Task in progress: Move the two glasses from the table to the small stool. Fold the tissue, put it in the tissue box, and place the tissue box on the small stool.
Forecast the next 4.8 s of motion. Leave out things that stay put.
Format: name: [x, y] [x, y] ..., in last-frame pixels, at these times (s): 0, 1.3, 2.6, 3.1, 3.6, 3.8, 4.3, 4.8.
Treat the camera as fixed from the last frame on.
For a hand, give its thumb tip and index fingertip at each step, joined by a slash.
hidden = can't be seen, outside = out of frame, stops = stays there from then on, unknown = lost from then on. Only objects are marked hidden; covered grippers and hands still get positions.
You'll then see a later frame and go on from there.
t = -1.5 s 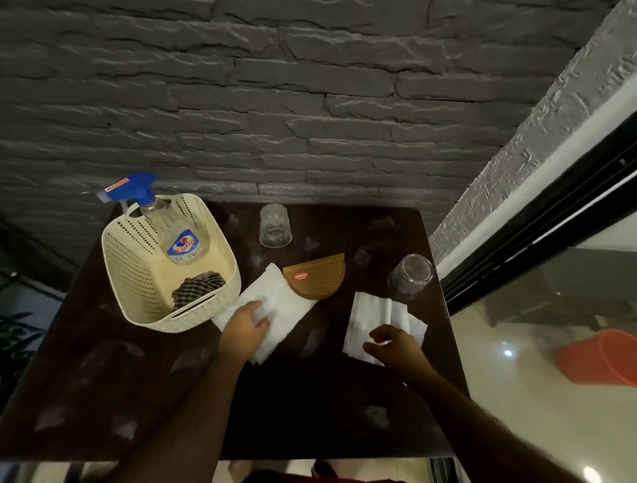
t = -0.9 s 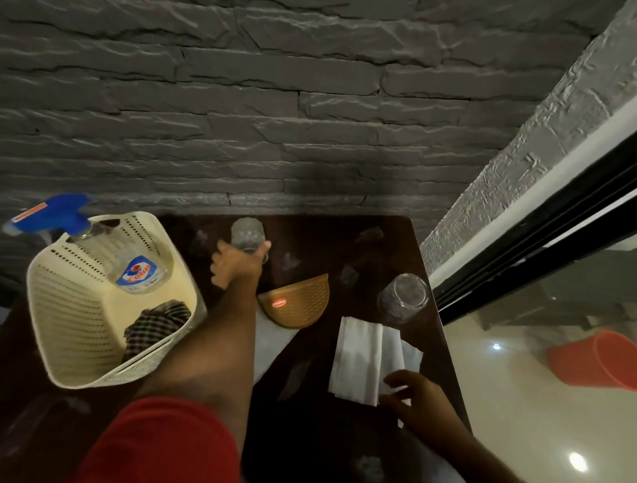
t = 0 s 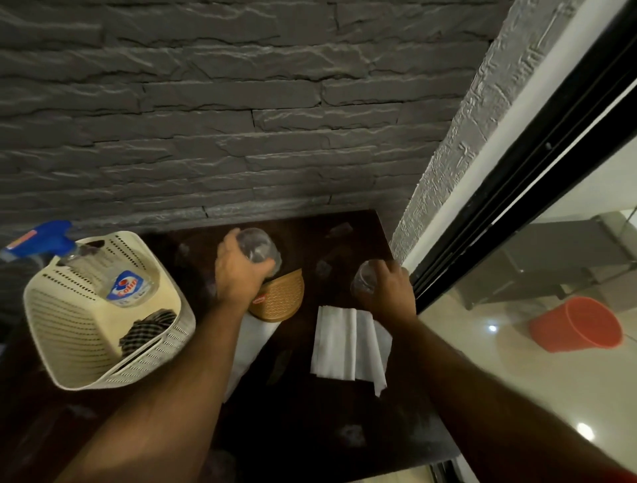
clear drinking glass: [258, 251] [153, 332] outside outside outside outside hidden hidden
clear drinking glass: [368, 280] [232, 280] outside outside outside hidden hidden hidden
left hand: [274, 264]/[238, 232] [176, 338]/[120, 308] outside outside outside outside [126, 424]/[124, 409] [211, 364]/[203, 342]
right hand: [357, 292]/[371, 263] [230, 316]/[225, 272] outside outside outside outside [193, 370]/[195, 350] [274, 379]/[271, 367]

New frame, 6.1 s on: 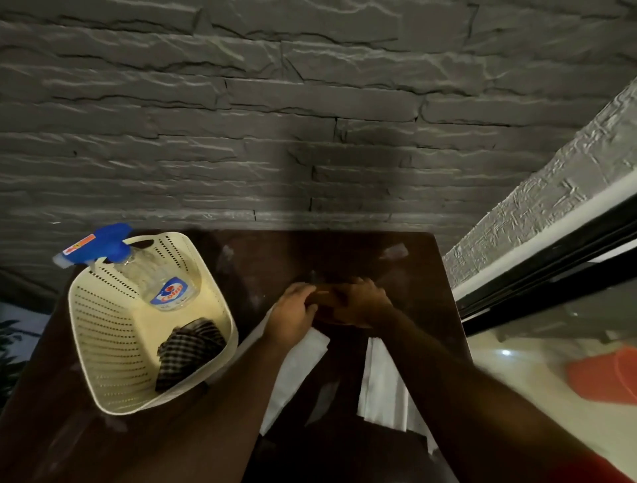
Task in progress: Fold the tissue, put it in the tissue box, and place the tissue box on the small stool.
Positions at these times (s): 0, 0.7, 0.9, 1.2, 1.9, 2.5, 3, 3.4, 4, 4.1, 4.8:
brown semicircular tissue holder: [330, 302] [346, 286] stops
flat white tissue stack: [294, 367] [294, 367] [294, 367] [294, 367] [294, 367] [294, 367] [294, 367] [294, 367] [263, 364] [264, 365] [294, 374]
cream plastic basket with spray bottle and cloth: [151, 324] [151, 324] [151, 324] [151, 324] [151, 324] [163, 318] [138, 308] [126, 310] stops
left hand: [315, 303]/[314, 284] [325, 295]/[328, 280] [317, 301]/[317, 287] [270, 345]/[264, 330] [224, 377]/[232, 386] [90, 348]/[92, 333] [42, 316]/[54, 294] outside/[2, 305] [228, 399]/[217, 404] [240, 394]/[223, 402] [260, 396]/[242, 379]
right hand: [326, 310]/[335, 290] [367, 287]/[362, 268] [366, 293]/[365, 260] [333, 307]/[335, 294] [256, 317]/[267, 317] [212, 311]/[212, 301] [174, 330]/[172, 309] [226, 315]/[239, 304] [303, 349]/[310, 339] [304, 352]/[311, 347] [328, 397]/[338, 394]

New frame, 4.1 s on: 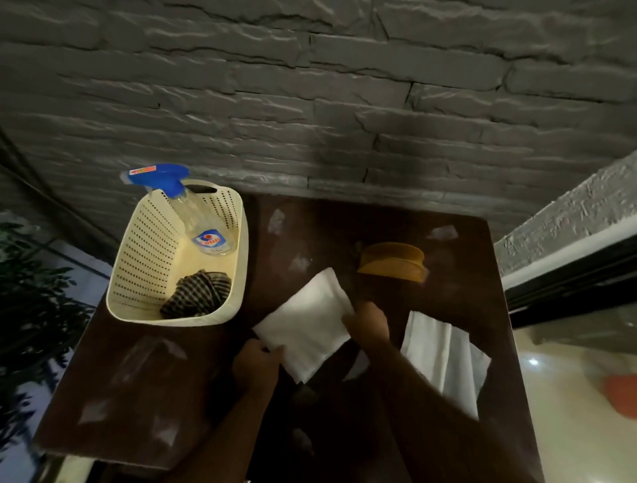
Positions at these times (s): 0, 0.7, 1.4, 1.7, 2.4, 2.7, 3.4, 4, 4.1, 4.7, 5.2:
flat white tissue stack: [306, 325] [334, 337] [321, 336] stops
creased white tissue stack: [445, 359] [445, 359] [445, 359] [444, 363] [443, 356] [431, 352] [427, 352] [427, 354] [430, 355] stops
left hand: [285, 345]/[268, 350] [303, 350]/[287, 333] [366, 341]/[362, 331] [419, 359]/[403, 345] [419, 355]/[404, 343] [405, 331]/[396, 340] [418, 345]/[401, 339] [420, 348]/[407, 333] [420, 349]/[406, 334] [425, 336]/[421, 336] [411, 333]/[408, 329]
right hand: [347, 316]/[353, 314] [367, 361]/[376, 360] [473, 366]/[476, 363] [481, 383]/[484, 396] [464, 347]/[472, 334] [435, 355]/[438, 343] [443, 357]/[450, 363] [446, 358]/[444, 361] [453, 360]/[449, 363] [450, 354]/[454, 357] [450, 357]/[454, 361]

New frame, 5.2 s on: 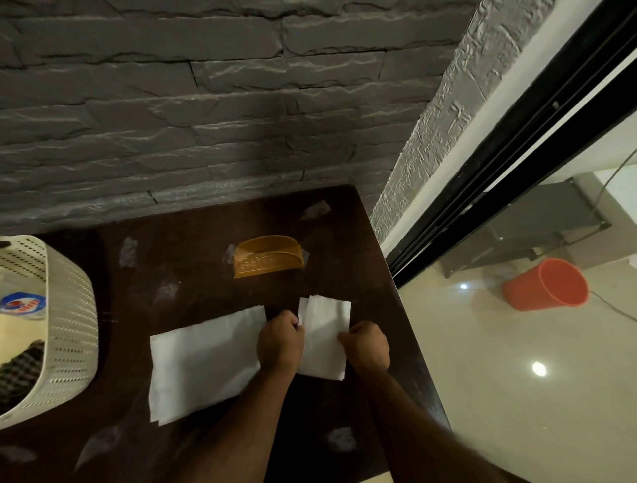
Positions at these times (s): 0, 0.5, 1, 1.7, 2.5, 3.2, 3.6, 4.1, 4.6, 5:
flat white tissue stack: [205, 364] [205, 364] [205, 364] [205, 364] [182, 364] [199, 363] [196, 362] [233, 331] [246, 350] [240, 344]
creased white tissue stack: [323, 337] [292, 326] [230, 355] [225, 322] [218, 356] [247, 348] [244, 350] hidden hidden hidden
left hand: [300, 323]/[297, 319] [282, 314]/[290, 320] [212, 356]/[208, 348] [223, 346]/[213, 311] [179, 375]/[156, 375] [178, 370]/[169, 383] [190, 363]/[172, 383] [252, 350]/[254, 333] [233, 358]/[233, 331] [239, 357]/[239, 325]
right hand: [342, 332]/[347, 334] [299, 315]/[301, 310] [247, 347]/[250, 341] [217, 330]/[213, 344] [214, 342]/[221, 338] [251, 331]/[263, 316] [257, 326]/[264, 315] [246, 327]/[245, 344] [270, 328]/[275, 321] [244, 356]/[247, 321]

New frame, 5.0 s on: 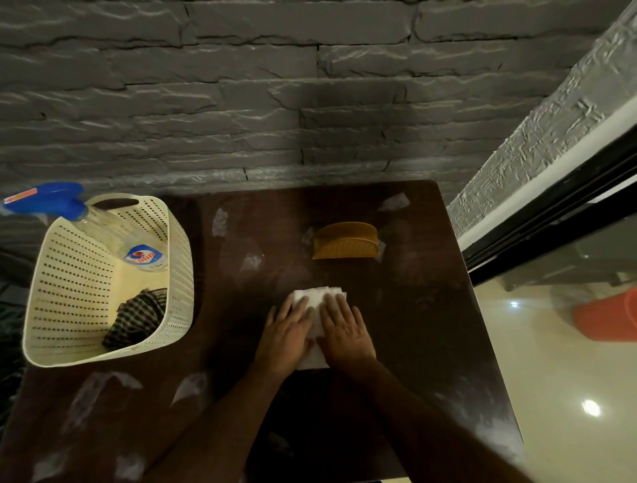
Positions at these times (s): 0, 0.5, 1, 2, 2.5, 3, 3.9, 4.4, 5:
brown semicircular tissue holder: [345, 241] [345, 241] [345, 241] [345, 241] [345, 241] [345, 241] [357, 245] [349, 246] [315, 268]
flat white tissue stack: [317, 321] [324, 334] [333, 309] [347, 232] [347, 228] [346, 232] [359, 234] [346, 238] [312, 258]
left hand: [315, 333]/[315, 303] [328, 310]/[320, 280] [335, 294]/[331, 286] [332, 228]/[336, 213] [331, 226]/[335, 222] [322, 230]/[332, 227] [336, 243]/[335, 227] [317, 244]/[321, 234] [294, 288]/[282, 251]
right hand: [319, 332]/[323, 301] [341, 325]/[354, 307] [333, 316]/[337, 306] [363, 228]/[362, 225] [360, 223]/[354, 220] [363, 226]/[359, 227] [378, 244]/[374, 228] [372, 234]/[364, 231] [326, 260]/[313, 244]

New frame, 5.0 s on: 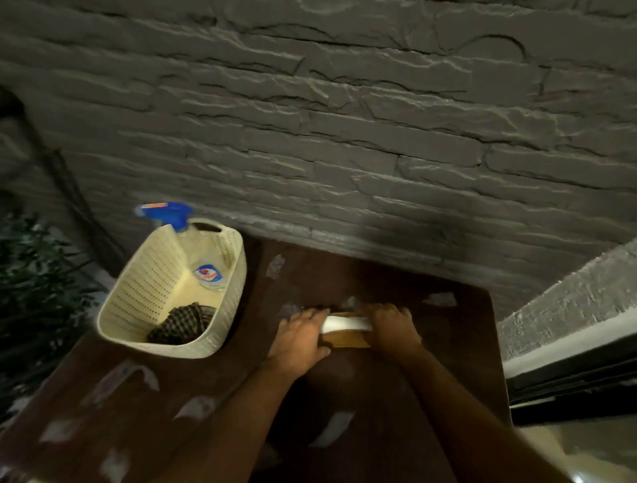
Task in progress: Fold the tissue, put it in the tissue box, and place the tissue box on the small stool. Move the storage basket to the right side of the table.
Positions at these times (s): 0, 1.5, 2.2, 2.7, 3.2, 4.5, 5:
brown semicircular tissue holder: [346, 334] outside outside hidden hidden hidden hidden
flat white tissue stack: [346, 324] outside outside hidden hidden hidden hidden
cream plastic basket with spray bottle and cloth: [176, 292] [176, 292] [176, 292] [177, 293] [193, 291] [464, 439] [465, 437]
left hand: [321, 348]/[321, 308] outside [37, 473]/[36, 444] [116, 317]/[106, 298] [123, 304]/[132, 288] [402, 457]/[394, 427] [424, 422]/[415, 391]
right hand: [358, 331]/[350, 312] outside [111, 430]/[121, 403] [200, 315]/[228, 310] [225, 313]/[230, 302] outside/[539, 474] [459, 457]/[465, 438]

